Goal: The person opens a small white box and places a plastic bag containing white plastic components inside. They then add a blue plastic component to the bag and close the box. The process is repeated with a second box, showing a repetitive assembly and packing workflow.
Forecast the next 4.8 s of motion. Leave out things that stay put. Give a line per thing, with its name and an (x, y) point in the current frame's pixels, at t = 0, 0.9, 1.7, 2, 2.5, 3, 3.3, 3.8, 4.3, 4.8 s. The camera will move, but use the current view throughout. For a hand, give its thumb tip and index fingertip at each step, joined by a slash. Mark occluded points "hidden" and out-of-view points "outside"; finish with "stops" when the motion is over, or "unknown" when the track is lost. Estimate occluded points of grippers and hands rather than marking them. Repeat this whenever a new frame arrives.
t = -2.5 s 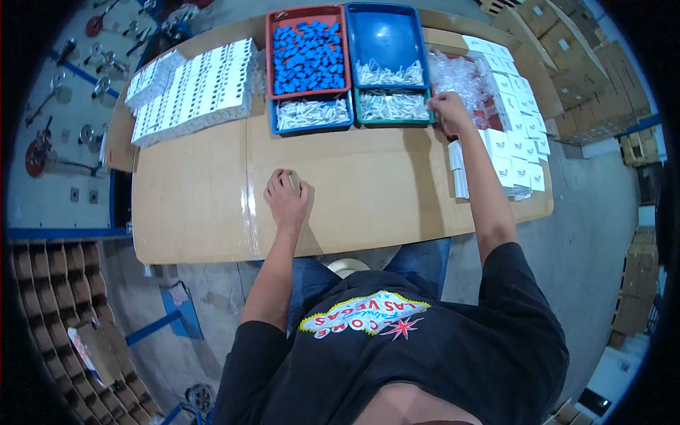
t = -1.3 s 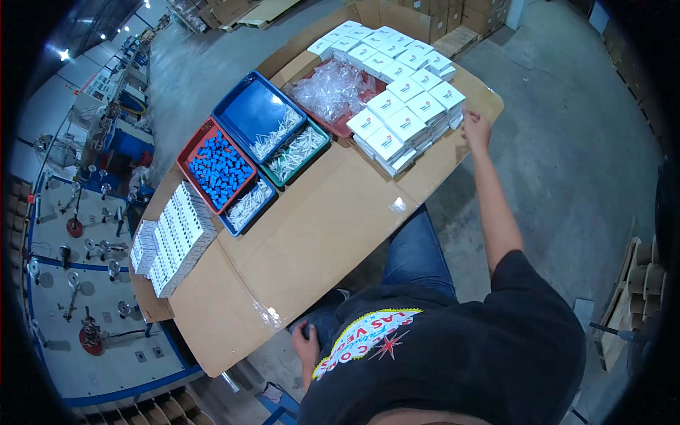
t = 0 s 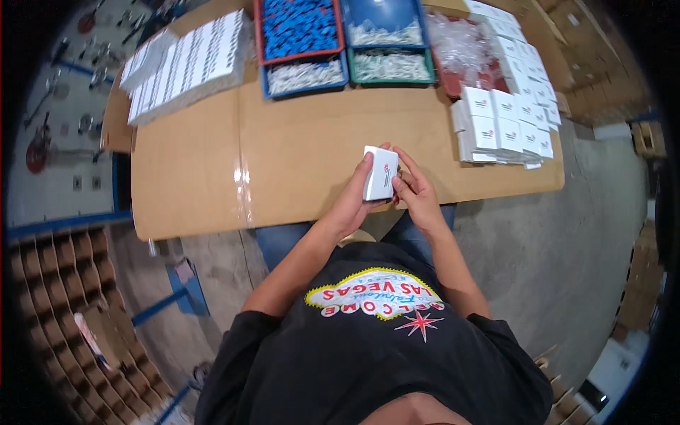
white square plastic box base: (376, 173) (353, 176) (341, 178) (347, 168) (346, 164) (348, 168) (350, 163) (355, 165) (358, 165) (352, 172)
white square box lid: (381, 173) (361, 179) (350, 177) (356, 170) (354, 162) (355, 166) (358, 163) (362, 167) (363, 166) (359, 177)
left hand: (367, 154)/(390, 150) (347, 164)/(369, 163) (334, 162)/(357, 161) (328, 156)/(342, 144) (360, 176)/(330, 142) (358, 182)/(335, 146) (358, 178)/(337, 143) (357, 165)/(351, 144) (344, 172)/(331, 139) (345, 162)/(368, 166)
right hand: (392, 180)/(395, 151) (360, 200)/(360, 158) (355, 190)/(348, 158) (355, 160)/(353, 144) (356, 165)/(348, 147) (362, 172)/(351, 154) (363, 168)/(353, 152) (358, 196)/(359, 150) (358, 180)/(363, 140) (351, 199)/(357, 153)

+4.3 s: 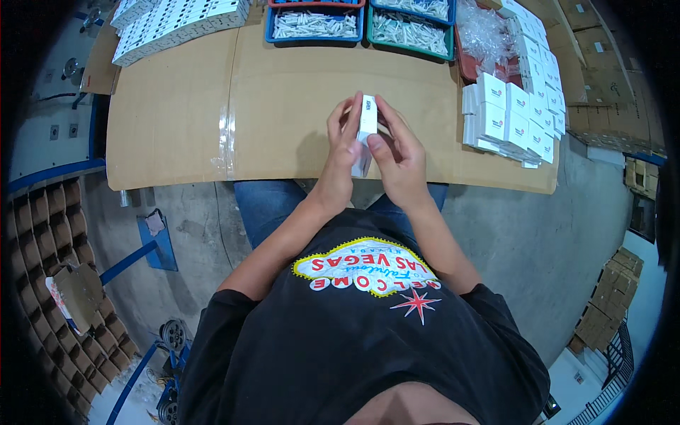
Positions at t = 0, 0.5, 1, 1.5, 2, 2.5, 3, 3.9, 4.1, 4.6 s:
white square plastic box base: (367, 125) (356, 132) (357, 135) (346, 128) (361, 131) (344, 136) (342, 135) (326, 128) (316, 127) (319, 120)
white square box lid: (373, 127) (364, 139) (369, 139) (361, 130) (368, 129) (357, 140) (358, 140) (387, 132) (372, 128) (385, 123)
left hand: (352, 130)/(339, 92) (352, 119)/(374, 129) (355, 121)/(377, 130) (341, 114)/(357, 114) (374, 161)/(346, 102) (340, 125)/(368, 132) (340, 127)/(367, 138) (339, 140)/(305, 109) (330, 149)/(293, 120) (326, 145)/(295, 114)
right hand: (364, 141)/(376, 100) (352, 161)/(367, 112) (367, 155)/(371, 115) (367, 150)/(364, 116) (381, 132)/(368, 114) (359, 167)/(358, 120) (365, 160)/(364, 127) (389, 123)/(389, 116) (377, 129)/(378, 109) (386, 142)/(390, 124)

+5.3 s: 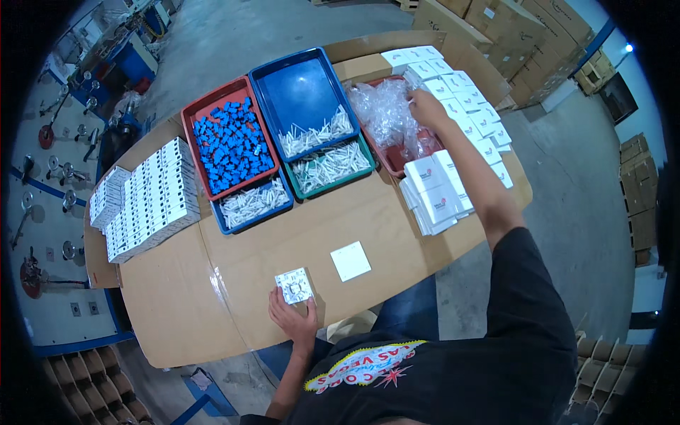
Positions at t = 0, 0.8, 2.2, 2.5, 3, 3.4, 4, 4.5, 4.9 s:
small clear plastic bag: hidden (406, 76) (307, 283) (317, 274) (313, 269) (316, 270) (318, 290) (308, 294) (309, 290)
left hand: (309, 300)/(278, 289) (310, 301)/(282, 291) (294, 287)/(298, 283) (268, 349)/(267, 339) unknown
right hand: (410, 106)/(409, 102) (410, 80)/(410, 76) (323, 278)/(318, 279) (333, 271)/(328, 273) (331, 266)/(327, 267) (332, 266)/(328, 265) (329, 280)/(329, 276) (319, 311)/(317, 297) (325, 296)/(322, 291)

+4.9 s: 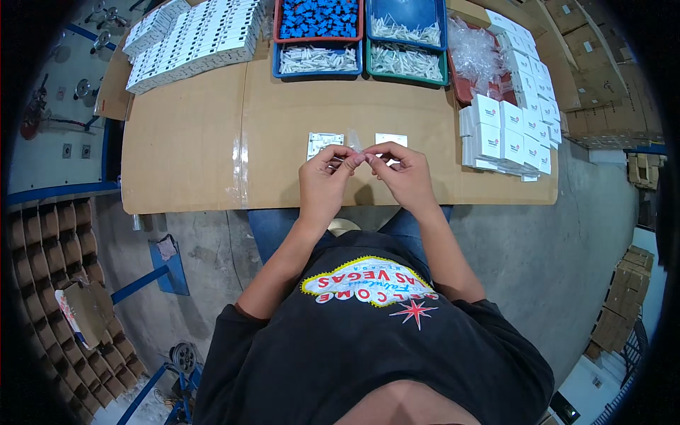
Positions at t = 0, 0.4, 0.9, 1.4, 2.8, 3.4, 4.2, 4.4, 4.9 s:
small clear plastic bag: (355, 147) (355, 148) (355, 154) (348, 155) (352, 165) (345, 157) (345, 165) stops
left hand: (360, 156)/(357, 156) (353, 148)/(342, 134) (351, 151)/(354, 154) (352, 152)/(348, 149) (362, 175)/(358, 152) (353, 164)/(346, 150) (357, 171)/(350, 158) stops
right hand: (369, 160)/(366, 155) (372, 156)/(367, 153) (374, 154)/(370, 148) (369, 158)/(361, 154) (368, 155)/(351, 156) (376, 145)/(356, 146) (413, 41)/(406, 32) stops

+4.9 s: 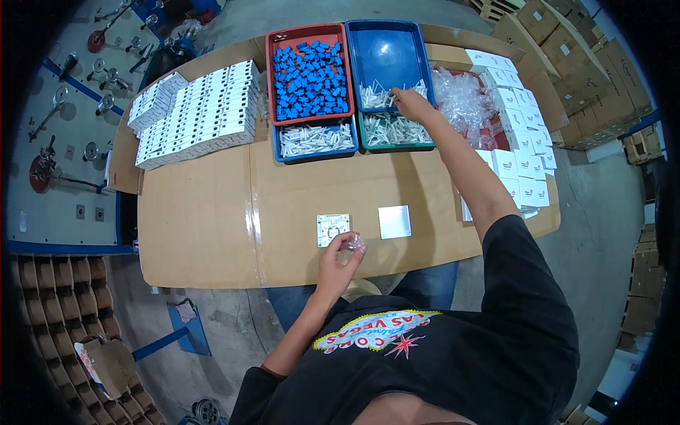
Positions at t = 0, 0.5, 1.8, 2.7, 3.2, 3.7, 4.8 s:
small clear plastic bag: (353, 244) (348, 244) (339, 237) (352, 242) (351, 242) (345, 239) (336, 250)
small white plastic wall plug: hidden (393, 93) (399, 184) (355, 240) (352, 244) hidden hidden
left hand: (363, 249)/(355, 237) (359, 249)/(352, 236) (351, 241)/(340, 227) (361, 247)/(348, 226) (358, 247)/(347, 226) (355, 245)/(347, 230) (319, 238)/(345, 236)
right hand: (397, 100)/(392, 96) (397, 99)/(394, 95) (403, 187)/(401, 180) (364, 237)/(363, 232) (360, 237)/(354, 233) (373, 207)/(366, 206) (399, 123)/(401, 120)

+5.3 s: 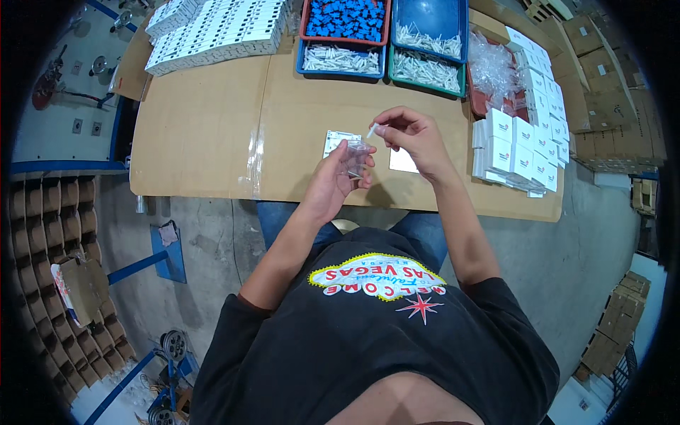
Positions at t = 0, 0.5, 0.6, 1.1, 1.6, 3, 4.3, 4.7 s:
small clear plastic bag: (355, 158) (357, 166) (356, 166) (356, 170) (349, 165) (331, 157) (344, 175) (348, 170)
small white plastic wall plug: (372, 131) (361, 153) (358, 158) hidden hidden hidden hidden hidden
small white plastic wall plug: hidden hidden hidden hidden hidden (374, 82) (339, 160) hidden
left hand: (340, 141)/(372, 150) (349, 147)/(369, 157) (349, 149)/(369, 158) (346, 148)/(367, 156) (337, 148)/(361, 155) (315, 144)/(344, 143) (333, 154)/(357, 156) (336, 153)/(360, 160)
right hand: (380, 131)/(376, 122) (368, 151)/(365, 147) (367, 156)/(364, 154) (353, 150)/(348, 160) (354, 137)/(343, 147) (375, 86)/(378, 84) (340, 163)/(343, 166) (353, 155)/(359, 162)

